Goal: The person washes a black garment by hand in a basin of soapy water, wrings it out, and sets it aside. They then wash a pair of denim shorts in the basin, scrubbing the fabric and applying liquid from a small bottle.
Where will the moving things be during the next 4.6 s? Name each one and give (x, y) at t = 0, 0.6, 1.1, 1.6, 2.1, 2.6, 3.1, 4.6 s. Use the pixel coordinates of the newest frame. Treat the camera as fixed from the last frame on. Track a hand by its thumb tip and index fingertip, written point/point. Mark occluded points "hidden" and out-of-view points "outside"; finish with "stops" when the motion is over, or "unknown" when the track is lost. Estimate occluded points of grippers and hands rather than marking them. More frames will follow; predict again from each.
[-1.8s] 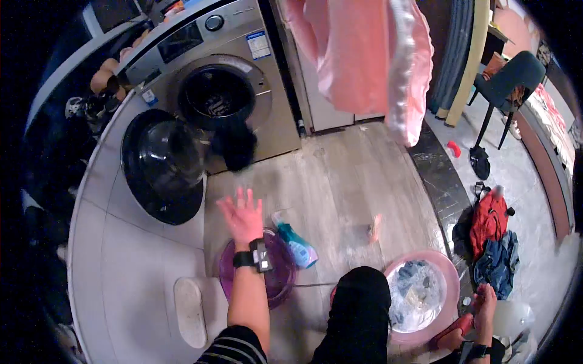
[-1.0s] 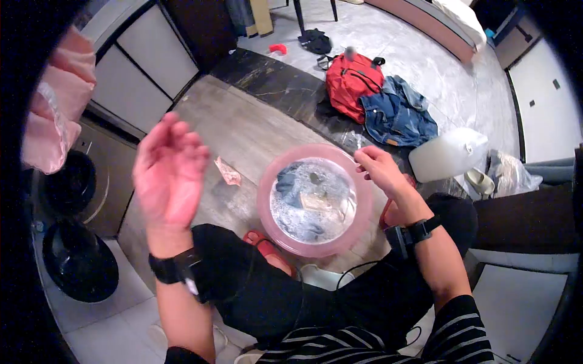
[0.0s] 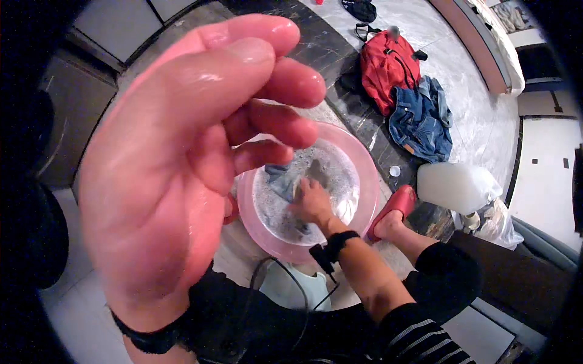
wet light-blue denim shorts: (293, 187) (298, 199) (366, 238) (405, 208) (394, 212) (352, 193) (338, 192) (360, 206)
left hand: (209, 50)/(255, 45) (328, 118)/(342, 102) (373, 194)/(370, 177) (343, 215)/(347, 201) (372, 206)/(372, 204) (385, 187)/(390, 187) (310, 146)/(318, 148) (350, 184)/(353, 180)
right hand: (295, 200)/(303, 182) (313, 228)/(317, 215) (413, 243)/(410, 227) (443, 225)/(439, 200) (429, 189)/(421, 180) (355, 221)/(354, 199) (371, 206)/(366, 192) (387, 207)/(373, 192)

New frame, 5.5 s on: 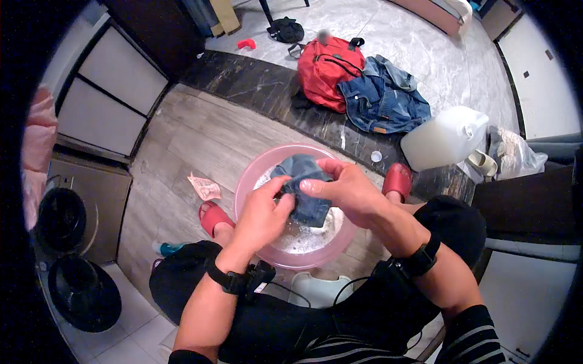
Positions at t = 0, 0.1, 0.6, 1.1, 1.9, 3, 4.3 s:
wet light-blue denim shorts: (303, 187) (300, 189) (283, 187) (299, 188) (281, 177) (291, 209) (290, 195)
left hand: (292, 195)/(290, 180) (277, 185)/(283, 175) (252, 171)/(272, 165) (273, 169)/(289, 162) (252, 178)/(263, 162) (211, 216)/(243, 174) (282, 189)/(287, 172)
right hand: (305, 187)/(301, 175) (307, 195)/(302, 173) (309, 197)/(305, 189) (315, 165)/(306, 153) (309, 192)/(311, 174) (320, 198)/(325, 201) (306, 157)/(300, 155)

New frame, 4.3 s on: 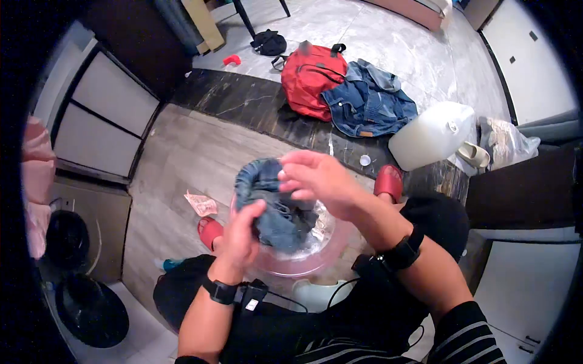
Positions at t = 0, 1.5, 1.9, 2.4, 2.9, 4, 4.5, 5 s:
wet light-blue denim shorts: (273, 207) (273, 220) (289, 228) (293, 220) (299, 228) (265, 224) (283, 227) (247, 237)
left hand: (265, 203)/(270, 186) (262, 195)/(281, 189) (288, 219)/(297, 209) (298, 238)/(304, 219) (300, 238)/(303, 225) (282, 218)/(272, 198) (262, 210)/(265, 208) (278, 196)/(280, 198)
right hand: (284, 171)/(279, 170) (281, 208)/(279, 211) (285, 229)/(279, 213) (289, 221)/(286, 211) (301, 227)/(299, 219) (300, 189)/(298, 188) (302, 198)/(307, 203) (288, 214)/(292, 210)

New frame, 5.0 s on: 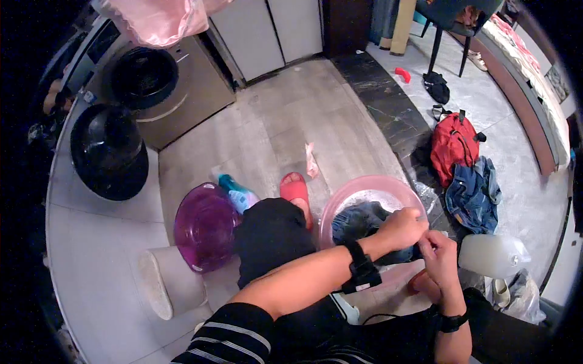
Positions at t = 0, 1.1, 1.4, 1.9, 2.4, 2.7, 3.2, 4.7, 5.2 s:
wet light-blue denim shorts: (369, 229) (376, 219) (390, 214) (391, 213) (393, 212) (363, 224) (392, 227) (441, 241) (429, 234)
left hand: (421, 221)/(414, 222) (407, 203)/(404, 198) (435, 206)/(434, 196) (436, 208)/(430, 200) (434, 227)/(431, 222) (401, 233)/(401, 228) (397, 249)/(389, 233) (437, 231)/(438, 213) (423, 218)/(428, 208)
right hand: (424, 239)/(425, 239) (431, 235)/(435, 241) (444, 223)/(440, 225) (432, 249)/(440, 251) (427, 243)/(429, 243) (410, 267)/(412, 267) (402, 275)/(405, 273) (447, 234)/(442, 233) (440, 230)/(439, 227)

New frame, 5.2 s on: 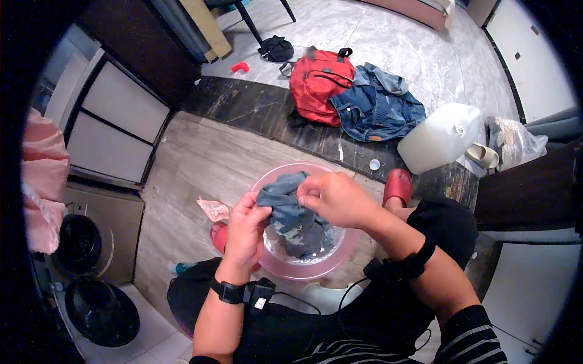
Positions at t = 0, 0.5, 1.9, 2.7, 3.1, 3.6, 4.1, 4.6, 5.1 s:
wet light-blue denim shorts: (293, 214) (292, 206) (292, 219) (308, 220) (289, 211) (289, 208) (304, 210) (304, 214) (293, 205)
left hand: (270, 208)/(271, 194) (259, 209)/(267, 191) (266, 201)/(273, 199) (294, 206)/(287, 185) (252, 200)/(260, 179) (250, 197)/(263, 178) (290, 213)/(273, 187) (295, 236)/(296, 218) (254, 205)/(244, 205)
right hand: (302, 201)/(305, 196) (293, 235)/(317, 209) (305, 225)/(304, 207) (296, 192)/(296, 192) (297, 206)/(298, 201) (303, 184)/(297, 182) (306, 170)/(298, 187) (310, 168)/(297, 182) (314, 171)/(319, 184)

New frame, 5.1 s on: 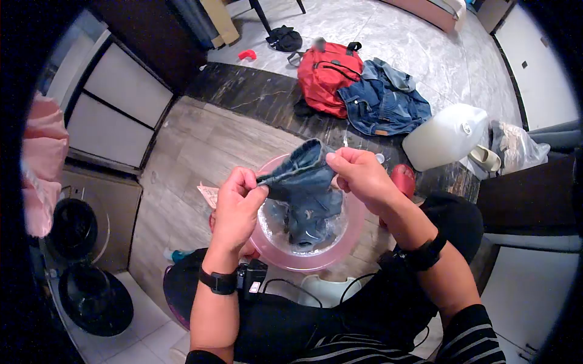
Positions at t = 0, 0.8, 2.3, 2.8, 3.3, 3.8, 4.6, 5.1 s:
wet light-blue denim shorts: (303, 191) (315, 192) (290, 177) (298, 181) (286, 177) (266, 200) (246, 222) (252, 219)
small translucent bottle cap: (380, 158) (380, 158) (380, 158) (378, 158) (367, 133) (269, 175) (217, 222) (221, 223)
left hand: (263, 190)/(253, 189) (268, 191)/(267, 172) (241, 178)/(267, 169) (241, 185)/(266, 176) (250, 179)/(280, 167) (233, 186)/(269, 170) (216, 196)/(246, 184) (220, 194)/(254, 178)
right hand: (327, 157)/(331, 171) (333, 157)/(328, 150) (381, 164)/(391, 155) (376, 164)/(383, 151) (365, 140)/(370, 129) (287, 184)/(266, 158) (248, 225)/(208, 213) (253, 223)/(212, 210)

